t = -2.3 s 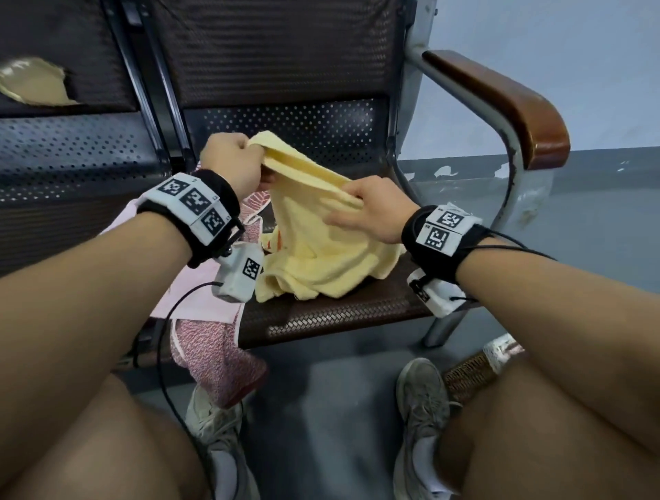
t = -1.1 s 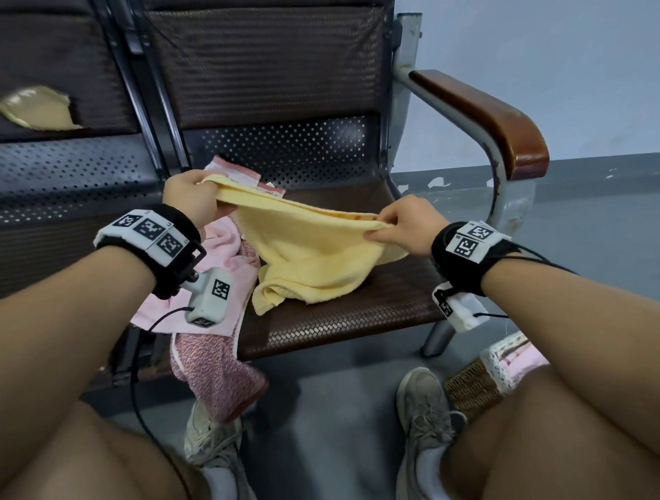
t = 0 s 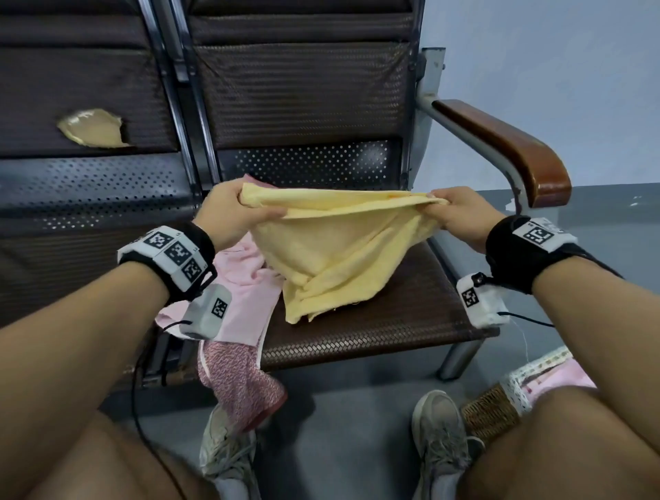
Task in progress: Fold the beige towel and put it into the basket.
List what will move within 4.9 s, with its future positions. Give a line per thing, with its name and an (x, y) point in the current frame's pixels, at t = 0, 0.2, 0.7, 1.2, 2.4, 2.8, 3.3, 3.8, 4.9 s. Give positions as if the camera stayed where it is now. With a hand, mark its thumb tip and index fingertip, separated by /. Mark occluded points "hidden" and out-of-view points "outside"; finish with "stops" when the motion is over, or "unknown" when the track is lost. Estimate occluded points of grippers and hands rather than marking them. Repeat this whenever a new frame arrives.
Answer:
pale yellow-beige towel: (332, 247) (337, 230) (356, 193) (360, 213) (373, 153) (365, 235) (358, 264) (349, 256) (350, 262)
left hand: (289, 212)/(274, 205) (284, 188)/(275, 173) (242, 88)/(250, 120) (368, 99)/(374, 108) (347, 103)/(355, 87) (327, 239)/(329, 222) (323, 246)/(328, 245) (324, 238)/(319, 233) (323, 258)/(317, 244)
right hand: (418, 205)/(414, 218) (421, 174)/(415, 186) (455, 86)/(440, 90) (374, 73)/(363, 110) (418, 84)/(408, 84) (395, 231)/(396, 237) (386, 250)/(385, 247) (365, 231)/(364, 224) (374, 248)/(386, 252)

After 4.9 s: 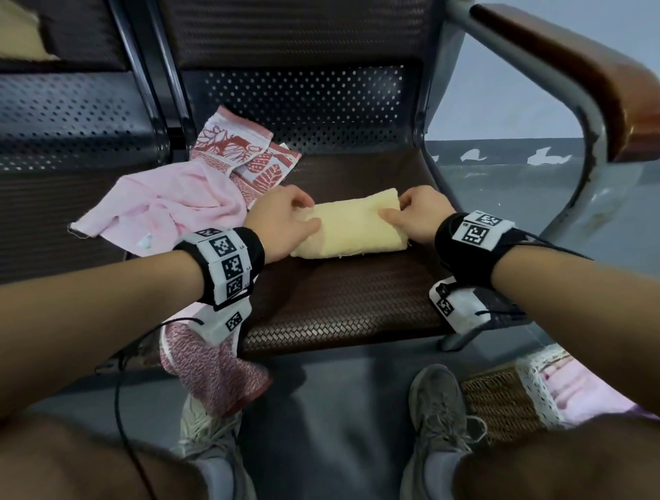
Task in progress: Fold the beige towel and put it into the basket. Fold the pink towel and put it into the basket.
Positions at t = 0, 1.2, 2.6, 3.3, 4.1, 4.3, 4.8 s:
pale yellow-beige towel: (351, 227) (571, 220) outside hidden hidden hidden hidden
light pink towel: (170, 211) (170, 211) (170, 211) (170, 211) (243, 209) (262, 182) (338, 184)
left hand: (317, 220)/(310, 202) (538, 194)/(507, 165) outside (283, 233)/(275, 232) (220, 189)/(232, 169) (239, 238)/(237, 211) (295, 204)/(295, 207)
right hand: (381, 209)/(396, 214) (552, 186)/(533, 170) outside (290, 227)/(292, 238) (266, 184)/(258, 197) (341, 124)/(331, 147) (404, 131)/(399, 140)

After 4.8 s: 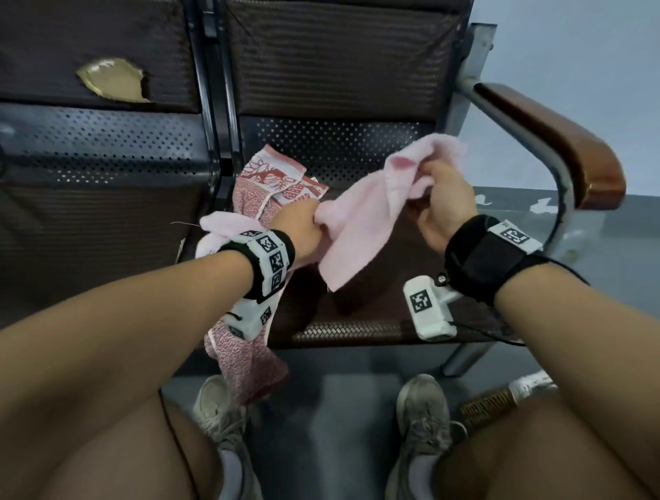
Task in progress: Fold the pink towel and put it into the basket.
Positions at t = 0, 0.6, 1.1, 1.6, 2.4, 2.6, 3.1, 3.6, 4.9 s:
light pink towel: (361, 211) (369, 240) (354, 260) (351, 237) (352, 250) (353, 255) (346, 250) (341, 242) (338, 233)
left hand: (327, 223)/(326, 226) (369, 222)/(353, 205) (357, 193)/(341, 212) (315, 183)/(312, 199) (341, 169)/(358, 167) (366, 171)/(363, 165) (309, 147)/(319, 144) (275, 153)/(285, 147) (262, 165)/(276, 161)
right hand: (416, 174)/(412, 180) (400, 193)/(379, 184) (352, 232)/(365, 214) (379, 195)/(398, 196) (380, 235)/(355, 244) (351, 208)/(359, 225) (355, 222)/(368, 228) (387, 237)/(402, 252) (401, 217)/(403, 214)

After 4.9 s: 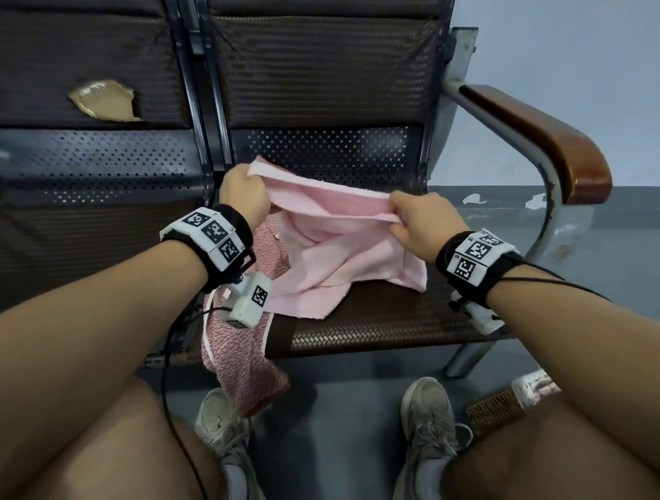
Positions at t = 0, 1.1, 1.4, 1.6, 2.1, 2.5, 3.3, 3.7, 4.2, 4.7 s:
light pink towel: (332, 239) (345, 213) (329, 178) (340, 162) (347, 179) (360, 189) (363, 199) (358, 169) (350, 274) (342, 261)
left hand: (252, 177)/(266, 172) (275, 151)/(280, 145) (259, 80)/(252, 97) (223, 32)/(212, 87) (220, 74)/(226, 108) (376, 97)/(385, 120) (349, 89)/(337, 114) (316, 148)/(308, 173) (314, 245)/(314, 255) (322, 242)/(316, 231)
right hand: (392, 221)/(394, 217) (429, 166)/(440, 183) (451, 144)/(437, 157) (449, 106)/(474, 131) (441, 109)/(446, 141) (381, 83)/(373, 111) (412, 118)/(414, 129) (395, 157)/(392, 169) (385, 260)/(382, 258) (358, 228)/(360, 213)

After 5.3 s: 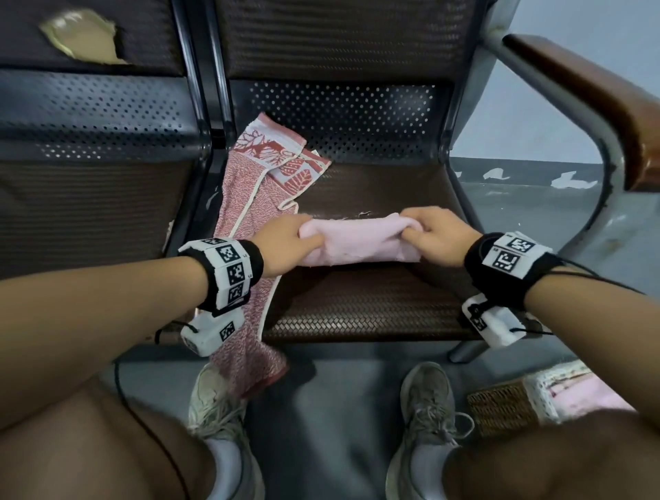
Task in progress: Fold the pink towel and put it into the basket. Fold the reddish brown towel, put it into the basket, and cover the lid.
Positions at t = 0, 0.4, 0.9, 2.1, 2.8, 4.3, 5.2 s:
light pink towel: (359, 240) (352, 243) (341, 237) outside (642, 480) hidden hidden
reddish brown patterned towel: (245, 222) (245, 222) (245, 222) (245, 222) hidden (275, 268) (374, 205)
left hand: (320, 237)/(312, 242) (316, 224)/(297, 209) (310, 260)/(318, 229) outside (655, 463)/(615, 442) (293, 212)/(297, 222) (355, 126)/(332, 129)
right hand: (406, 232)/(405, 241) (392, 227)/(400, 224) (348, 257)/(346, 218) outside outside (302, 250)/(297, 226) (410, 128)/(436, 136)

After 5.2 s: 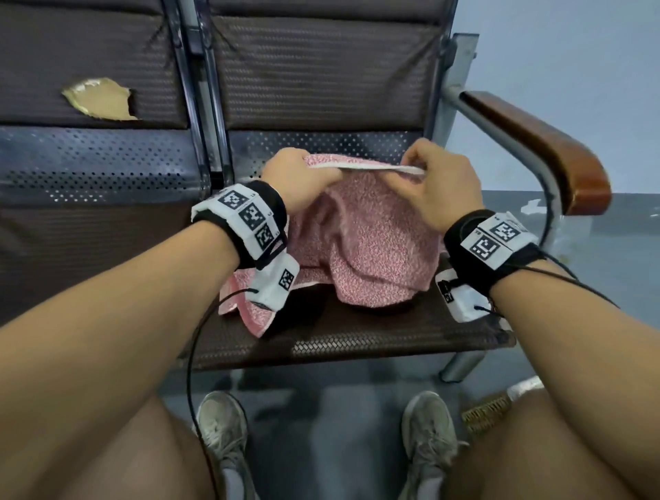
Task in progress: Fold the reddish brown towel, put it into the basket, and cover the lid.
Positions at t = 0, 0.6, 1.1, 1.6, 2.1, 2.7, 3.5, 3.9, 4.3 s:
reddish brown patterned towel: (361, 235) (338, 231) (342, 247) (322, 231) (334, 221) (361, 216) (352, 207) (365, 224) (354, 226)
left hand: (340, 170)/(321, 172) (312, 158)/(316, 153) (331, 175)/(317, 195) (263, 133)/(282, 153) (267, 154)/(275, 147) (277, 142)/(269, 154) (320, 117)/(315, 148) (331, 179)/(334, 167) (330, 166)/(331, 176)
right hand: (385, 171)/(407, 177) (362, 202)/(357, 200) (369, 218)/(351, 221) (366, 228)/(374, 246) (399, 195)/(410, 221) (438, 173)/(418, 153) (402, 154)/(400, 174) (379, 203)/(367, 200) (372, 198)/(390, 196)

